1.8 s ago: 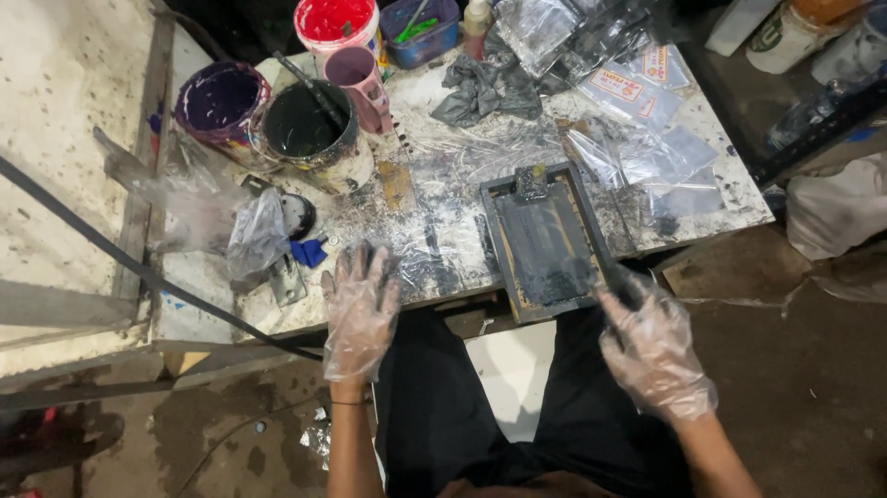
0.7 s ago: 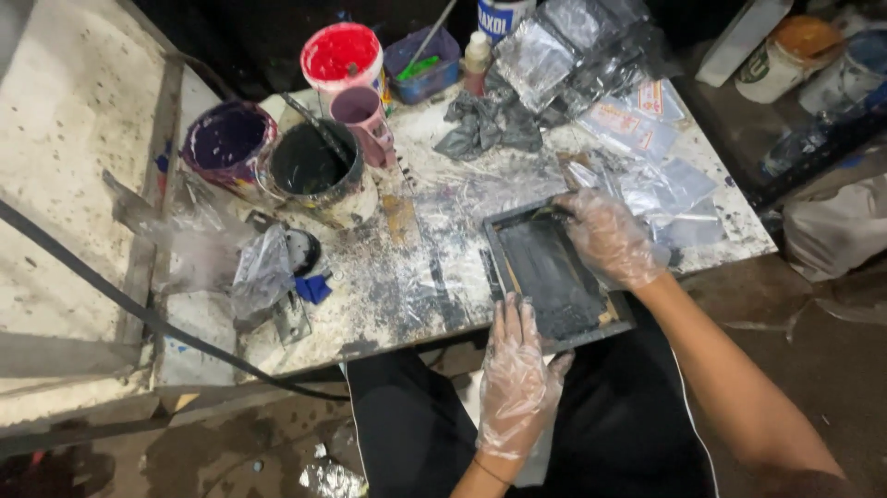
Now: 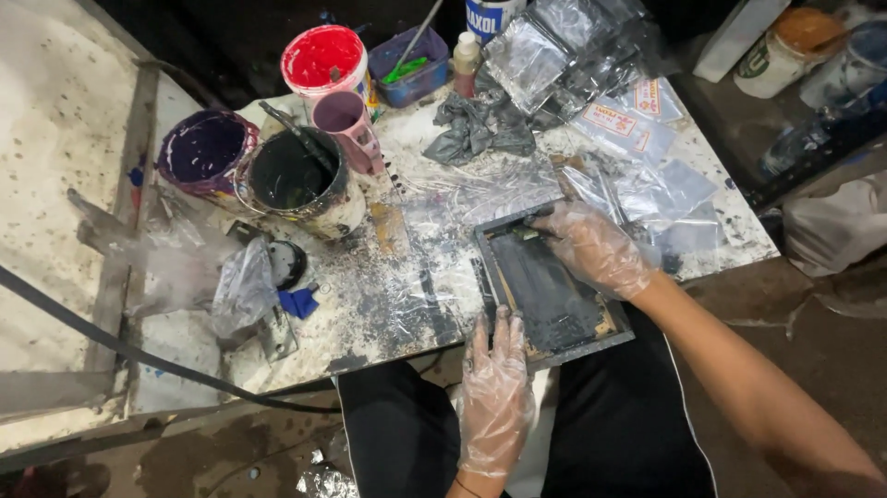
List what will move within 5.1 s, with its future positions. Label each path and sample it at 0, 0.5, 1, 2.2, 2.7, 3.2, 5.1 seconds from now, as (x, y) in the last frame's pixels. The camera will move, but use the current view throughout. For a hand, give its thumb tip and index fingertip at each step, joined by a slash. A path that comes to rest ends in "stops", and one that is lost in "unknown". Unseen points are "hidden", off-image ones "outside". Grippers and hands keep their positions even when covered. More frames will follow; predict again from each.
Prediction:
small dark squeegee: (538, 231) (530, 257) (551, 308) (570, 310) (543, 236) (543, 268) (503, 257)
left hand: (513, 376)/(515, 316) (534, 365)/(515, 313) (554, 385)/(514, 320) (518, 366)/(513, 322) (546, 377)/(513, 324) (516, 363)/(511, 322) (566, 394)/(513, 321)
right hand: (552, 237)/(536, 224) (550, 246)/(552, 247) (591, 302)/(565, 296) (599, 296)/(569, 283) (561, 228)/(544, 234) (577, 235)/(563, 242) (575, 369)/(557, 337)

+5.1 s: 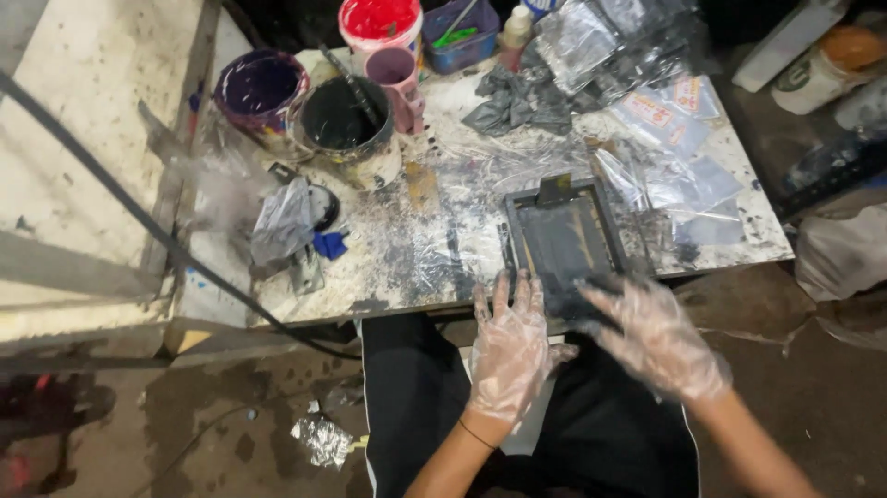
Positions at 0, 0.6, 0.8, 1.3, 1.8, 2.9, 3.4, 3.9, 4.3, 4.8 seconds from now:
small ink-stained screen printing frame: (568, 252) (573, 258) (576, 259) (577, 253) (573, 222) (501, 161) (507, 165) stops
clear plastic strip with black printed bars: (471, 252) (471, 252) (471, 252) (471, 252) (471, 252) (510, 246) stops
left hand: (579, 351)/(537, 279) (527, 331)/(507, 285) (526, 332)/(507, 285) (523, 330)/(507, 285) (523, 325)/(504, 284) (423, 243)/(415, 235) (422, 232)/(415, 225) (407, 254)/(407, 233) (414, 260)/(411, 240) (429, 258)/(421, 249)
right hand: (592, 326)/(580, 293) (589, 340)/(573, 311) (593, 339)/(581, 316) (597, 333)/(585, 315) (624, 258)/(606, 236) (597, 171)/(576, 137) (602, 201)/(593, 162) (659, 182)/(618, 187) (617, 202)/(605, 188) (588, 220)/(569, 211)

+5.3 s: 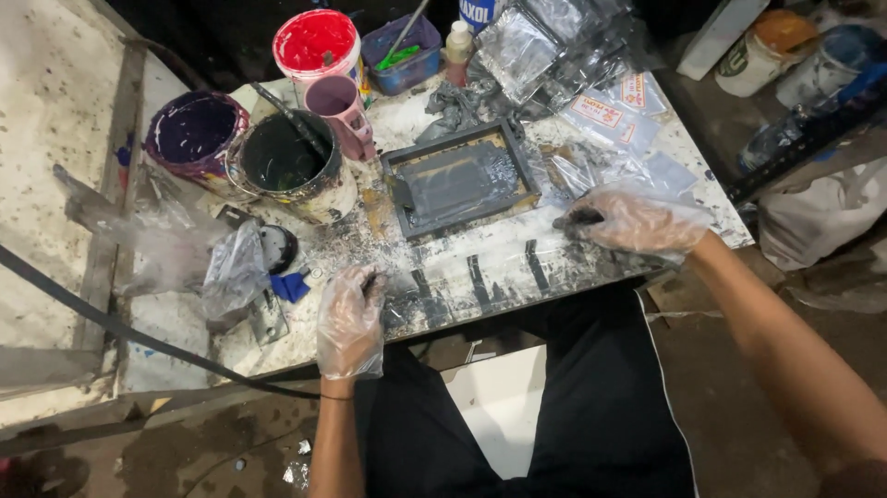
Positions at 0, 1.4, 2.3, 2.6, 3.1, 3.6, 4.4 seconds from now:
clear plastic strip with black printed bars: (481, 274) (586, 80) (552, 19) (557, 25) stops
clear unprinted plastic strip: hidden hidden (590, 178) (590, 178) (590, 178) (591, 174) (619, 151)
left hand: (386, 288)/(374, 276) (470, 86)/(462, 78) (490, 5)/outside (475, 22)/outside (485, 185)/(475, 154) (425, 237)/(409, 218) (424, 237)/(416, 222)
right hand: (585, 231)/(567, 219) outside outside outside (719, 136)/(704, 118) (594, 135)/(577, 131) (630, 119)/(639, 115)

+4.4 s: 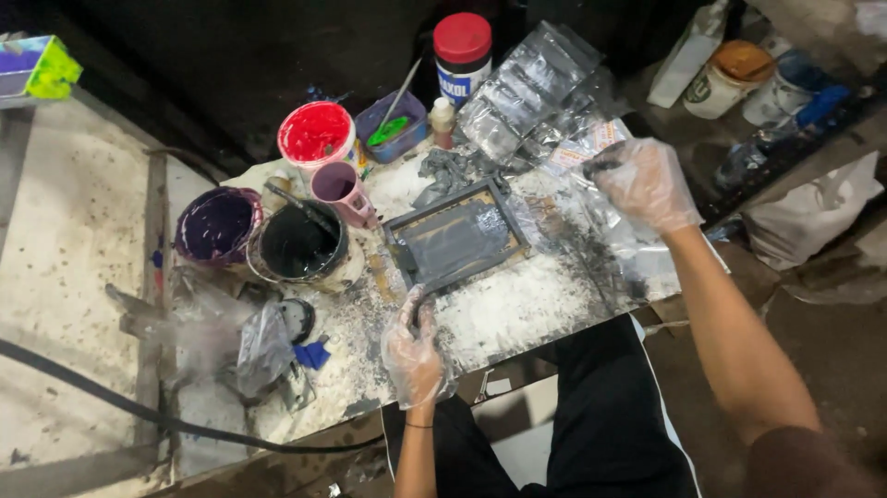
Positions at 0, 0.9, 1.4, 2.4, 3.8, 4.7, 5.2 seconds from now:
clear unprinted plastic strip: (596, 201) (624, 166) (624, 174) (573, 247) (546, 277) (518, 273) (494, 310)
left hand: (427, 309)/(419, 295) (464, 298)/(468, 275) (544, 232)/(548, 199) (543, 249)/(538, 254) (408, 363)/(430, 355) (360, 357)/(348, 359) (340, 341)/(337, 345)
right hand: (599, 182)/(607, 176) (710, 92)/(708, 101) (738, 115)/(719, 98) (611, 265)/(606, 260) (636, 153)/(636, 156) (635, 131)/(659, 143) (660, 136)/(668, 126)

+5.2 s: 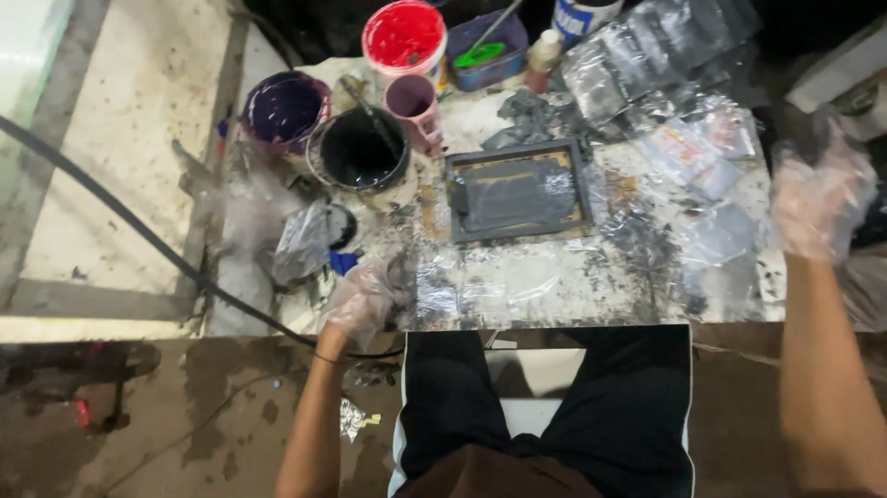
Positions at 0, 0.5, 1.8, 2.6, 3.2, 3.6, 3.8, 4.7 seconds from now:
clear unprinted plastic strip: (534, 277) (517, 291) (499, 292) (498, 296) (501, 296) (477, 312) (470, 306) (451, 316)
left hand: (376, 261)/(372, 264) (422, 272)/(394, 249) (418, 282)/(408, 274) (420, 305)/(403, 292) (447, 307)/(432, 270) (407, 302)/(409, 276) (397, 280)/(392, 263) (382, 276)/(382, 266)
right hand: (802, 143)/(819, 133) (677, 247)/(672, 244) (590, 296)/(589, 251) (586, 299)/(588, 248) (585, 302)/(592, 256) (601, 280)/(607, 244) (570, 212)/(571, 180) (587, 168)/(582, 158)

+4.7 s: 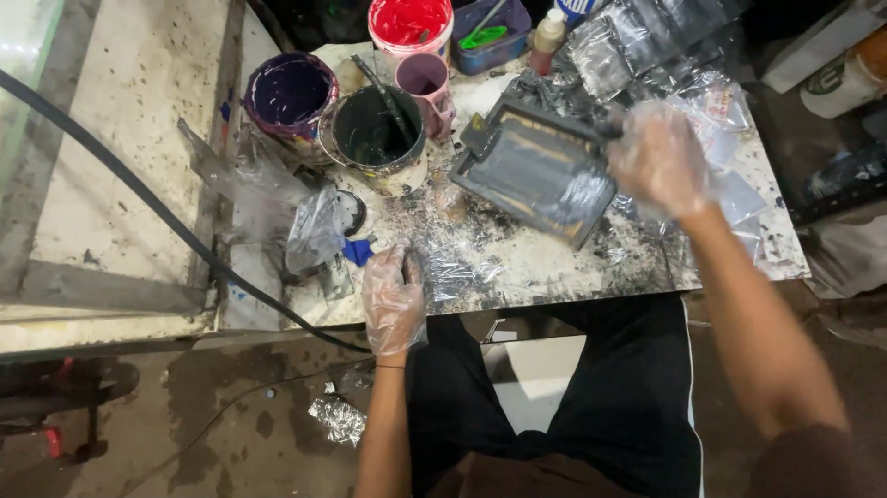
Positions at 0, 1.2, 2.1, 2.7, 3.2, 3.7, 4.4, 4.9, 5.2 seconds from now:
small ink-stained screen printing frame: (538, 169) (478, 265) stops
small dark squeegee: (475, 136) (475, 136) (475, 136) (475, 136) (475, 136) (475, 136) (467, 210) (466, 272) (488, 291)
clear unprinted plastic strip: (527, 266) (527, 266) (562, 253) (567, 252) (561, 253) (547, 248) stops
left hand: (409, 257)/(407, 247) (422, 261)/(416, 230) (440, 263)/(425, 229) (439, 261)/(424, 228) (439, 260)/(424, 229) (430, 262)/(416, 229) (428, 263)/(424, 228) stops
right hand: (613, 137)/(606, 129) (542, 297)/(551, 283) (620, 228)/(620, 210) (601, 264)/(581, 233) (616, 271)/(606, 229) (572, 241)/(558, 202) (486, 223)/(484, 198) (511, 254)/(490, 251) (518, 304)/(507, 289)

